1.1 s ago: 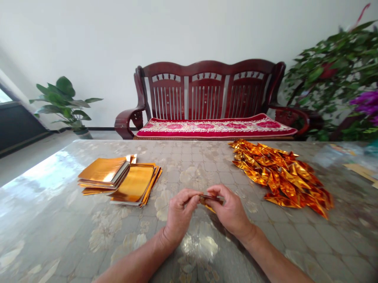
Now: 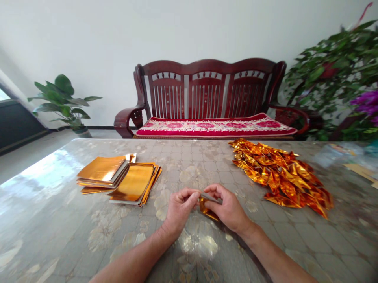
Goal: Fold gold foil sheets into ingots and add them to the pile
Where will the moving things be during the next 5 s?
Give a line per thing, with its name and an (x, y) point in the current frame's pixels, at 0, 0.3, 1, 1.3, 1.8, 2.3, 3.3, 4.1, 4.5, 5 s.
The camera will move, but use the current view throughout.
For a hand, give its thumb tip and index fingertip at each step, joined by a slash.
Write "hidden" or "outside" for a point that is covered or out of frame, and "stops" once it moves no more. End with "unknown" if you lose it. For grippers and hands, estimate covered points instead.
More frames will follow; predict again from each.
right hand: (205, 202)/(205, 193) (205, 205)/(204, 195) (204, 204)/(207, 203) (206, 204)/(208, 204) (205, 202)/(207, 204) (204, 199)/(207, 202) (205, 197)/(206, 200) (208, 198)/(202, 198) (210, 199)/(201, 197) (211, 197)/(202, 195)

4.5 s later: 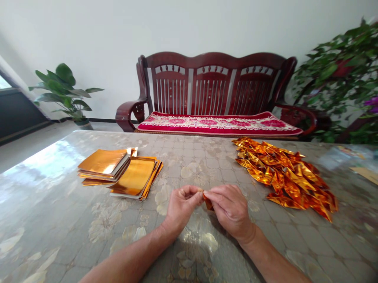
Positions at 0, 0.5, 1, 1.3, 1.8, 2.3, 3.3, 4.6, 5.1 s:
folded gold foil sheet: (208, 202) (209, 201) (208, 201) (207, 199) (210, 202) (211, 204) (203, 195) (205, 188) (205, 186)
left hand: (207, 192)/(203, 196) (205, 192)/(205, 194) (204, 192)/(204, 194) (206, 192)/(203, 192) (208, 195)/(203, 192) (210, 197)/(205, 195) (205, 190)/(197, 192) (203, 195)/(201, 188) (202, 194)/(198, 183)
right hand: (213, 196)/(203, 195) (214, 195)/(204, 192) (214, 196)/(204, 193) (207, 199)/(204, 193) (210, 196)/(205, 194) (212, 193)/(207, 192) (203, 196)/(205, 193) stops

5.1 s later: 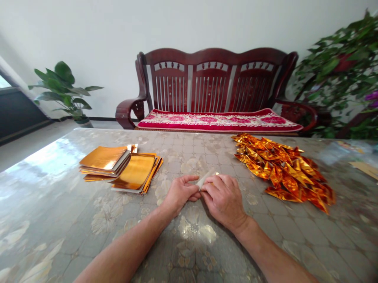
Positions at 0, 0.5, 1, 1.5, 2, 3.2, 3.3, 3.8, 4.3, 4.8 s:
folded gold foil sheet: (204, 181) (201, 185) (201, 186) (202, 187) (202, 187) (205, 190) (205, 190) (204, 191) (209, 193) (208, 190)
left hand: (201, 188)/(198, 178) (201, 189)/(197, 176) (202, 189)/(197, 176) (200, 192)/(199, 178) (198, 193)/(200, 176) (195, 194)/(198, 177) (195, 195)/(198, 176) (195, 194)/(198, 176) (210, 191)/(204, 190) (205, 187)/(204, 189)
right hand: (204, 189)/(204, 191) (204, 190)/(203, 192) (203, 190)/(203, 193) (205, 191)/(205, 194) (204, 190)/(204, 193) (209, 192)/(199, 174) (207, 193)/(199, 174) (209, 191)/(196, 175) (211, 187)/(209, 174) (210, 184)/(209, 186)

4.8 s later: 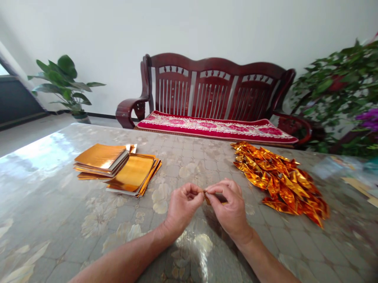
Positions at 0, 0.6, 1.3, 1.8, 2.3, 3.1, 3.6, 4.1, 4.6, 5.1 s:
folded gold foil sheet: (207, 197) (204, 194) (201, 193) (204, 194) (202, 188) (201, 188) (203, 189) (204, 187) (204, 188) (201, 187)
left hand: (204, 194)/(202, 196) (205, 190)/(202, 193) (204, 188)/(199, 192) (199, 180)/(193, 185) (193, 176)/(187, 182) (195, 178)/(190, 183) stops
right hand: (209, 191)/(208, 193) (211, 192)/(204, 192) (207, 194)/(199, 190) (213, 198)/(202, 185) (213, 201)/(205, 183) (208, 191)/(207, 184) (209, 190)/(210, 187) (202, 189)/(208, 181) (206, 189)/(206, 188) (209, 185)/(203, 186)

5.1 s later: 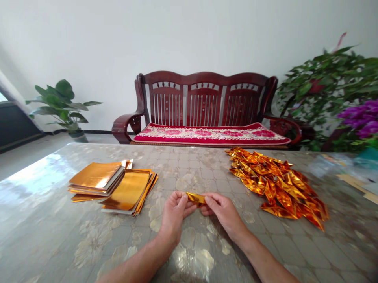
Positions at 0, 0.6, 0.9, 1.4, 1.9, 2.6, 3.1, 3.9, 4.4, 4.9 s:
folded gold foil sheet: (197, 199) (198, 204) (199, 206) (199, 207) (201, 208) (203, 215) (202, 211) (202, 211) (205, 235) (201, 202)
left hand: (192, 191)/(187, 197) (196, 194)/(190, 193) (196, 196)/(192, 196) (191, 193)/(189, 201) (197, 205)/(199, 210) (201, 208)/(203, 214) (199, 205)/(200, 207) (201, 204)/(200, 209) (205, 210)/(210, 202) (188, 188)/(188, 193)
right hand: (204, 196)/(200, 198) (205, 199)/(204, 207) (206, 201)/(205, 208) (206, 203)/(206, 210) (205, 206)/(204, 209) (209, 204)/(205, 211) (209, 202)/(205, 202) (205, 201)/(204, 207) (205, 207)/(195, 212) (207, 197)/(202, 197)

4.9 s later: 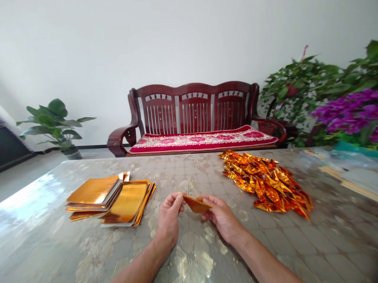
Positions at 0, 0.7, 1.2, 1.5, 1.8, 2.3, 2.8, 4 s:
left hand: (184, 194)/(184, 198) (194, 201)/(194, 203) (188, 196)/(184, 206) (192, 198)/(188, 205) (192, 200)/(189, 195) (189, 200)/(193, 194) (186, 204)/(188, 202) (189, 208)/(199, 210)
right hand: (202, 200)/(197, 200) (198, 202)/(198, 203) (209, 194)/(205, 193) (204, 199)/(201, 196) (206, 198)/(207, 200) (208, 194)/(210, 195) (205, 204)/(202, 204) (208, 208)/(200, 210)

